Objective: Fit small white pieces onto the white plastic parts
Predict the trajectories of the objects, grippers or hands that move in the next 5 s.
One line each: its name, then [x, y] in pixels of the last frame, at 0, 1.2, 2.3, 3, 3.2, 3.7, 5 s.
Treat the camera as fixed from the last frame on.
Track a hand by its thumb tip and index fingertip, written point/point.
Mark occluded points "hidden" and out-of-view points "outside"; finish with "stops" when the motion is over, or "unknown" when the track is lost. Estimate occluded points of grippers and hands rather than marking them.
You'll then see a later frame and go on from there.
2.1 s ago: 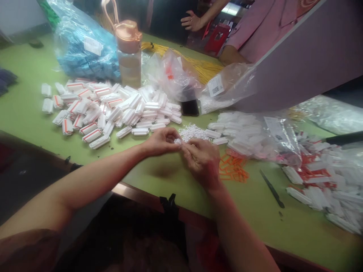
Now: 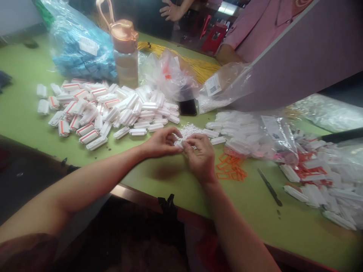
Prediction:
left hand: [183, 151]/[180, 139] [182, 150]/[180, 139] [180, 144]/[176, 137] [181, 145]/[178, 138] [182, 146]/[178, 139] [182, 147]/[179, 140] [181, 144]/[176, 137]
right hand: [184, 142]/[183, 145] [183, 144]/[179, 143] [206, 146]/[205, 147] [197, 143]/[195, 146] [194, 143]/[192, 144] [191, 143]/[187, 145] [199, 147]/[197, 149]

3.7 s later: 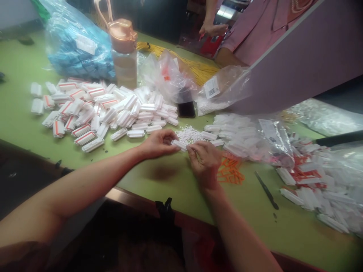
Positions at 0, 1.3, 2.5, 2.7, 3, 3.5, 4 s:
right hand: [189, 146]/[186, 148] [197, 150]/[195, 152] [193, 149]/[191, 152] [190, 149]/[188, 152] [187, 150]/[184, 149] [186, 151]/[185, 151] [195, 147]/[194, 149]

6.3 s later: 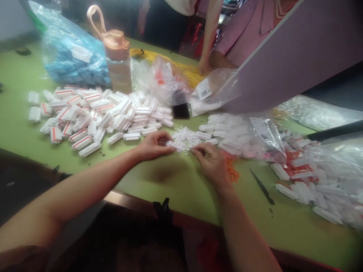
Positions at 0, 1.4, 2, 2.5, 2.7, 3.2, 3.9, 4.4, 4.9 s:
right hand: [192, 150]/[191, 152] [188, 152]/[188, 154] [184, 148]/[184, 151] [180, 150]/[177, 150] [180, 151]/[177, 149] [182, 149]/[179, 147] [184, 151]/[180, 144] [189, 150]/[184, 148] [182, 158]/[181, 161]

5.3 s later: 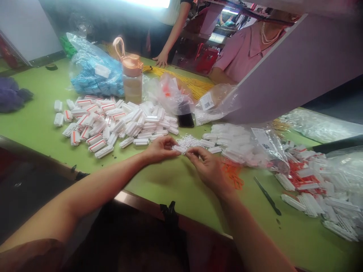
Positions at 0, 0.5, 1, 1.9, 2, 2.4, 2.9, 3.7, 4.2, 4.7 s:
white oblong plastic part: [179, 149] [175, 150] [179, 148] [180, 148] [180, 150] [178, 151] [177, 152] [180, 158] [185, 163] [177, 154]
left hand: [180, 155]/[176, 148] [181, 156]/[177, 151] [180, 153]/[176, 147] [180, 153]/[176, 146] [181, 154]/[177, 147] [182, 157]/[179, 151] [181, 157]/[178, 151] [189, 168]/[181, 155] [191, 175]/[184, 161] [178, 161]/[174, 152]
right hand: [187, 153]/[186, 155] [180, 149]/[178, 150] [196, 149]/[192, 149] [191, 151]/[190, 153] [191, 150]/[190, 151] [183, 150]/[182, 152] [181, 150]/[180, 151] [186, 166]/[182, 156] [191, 173]/[185, 162] [199, 156]/[195, 157]

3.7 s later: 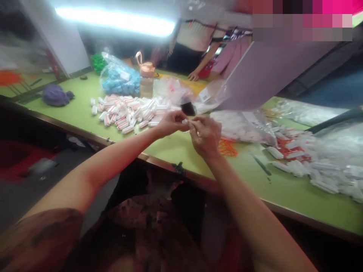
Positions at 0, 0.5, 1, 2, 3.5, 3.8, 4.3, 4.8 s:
left hand: [192, 127]/[186, 122] [194, 133]/[189, 127] [185, 133]/[181, 128] [185, 132]/[183, 128] [185, 130]/[183, 128] [185, 130]/[182, 128] stops
right hand: [190, 124]/[187, 122] [194, 131]/[189, 126] [201, 129]/[198, 132] [193, 127]/[192, 129] [187, 129]/[184, 126] [186, 129]/[183, 125] [194, 124]/[191, 124] [197, 133]/[196, 136]

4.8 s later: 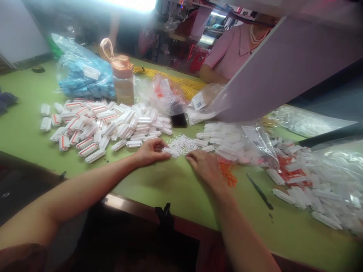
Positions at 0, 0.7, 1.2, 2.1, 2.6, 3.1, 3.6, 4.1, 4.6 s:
right hand: [187, 157]/[186, 158] [182, 158]/[183, 162] [181, 159]/[180, 162] [178, 155]/[177, 156] [185, 153]/[183, 152] [188, 155]/[186, 158] [186, 157]/[185, 160] [181, 153]/[181, 155] [177, 156]/[173, 153]

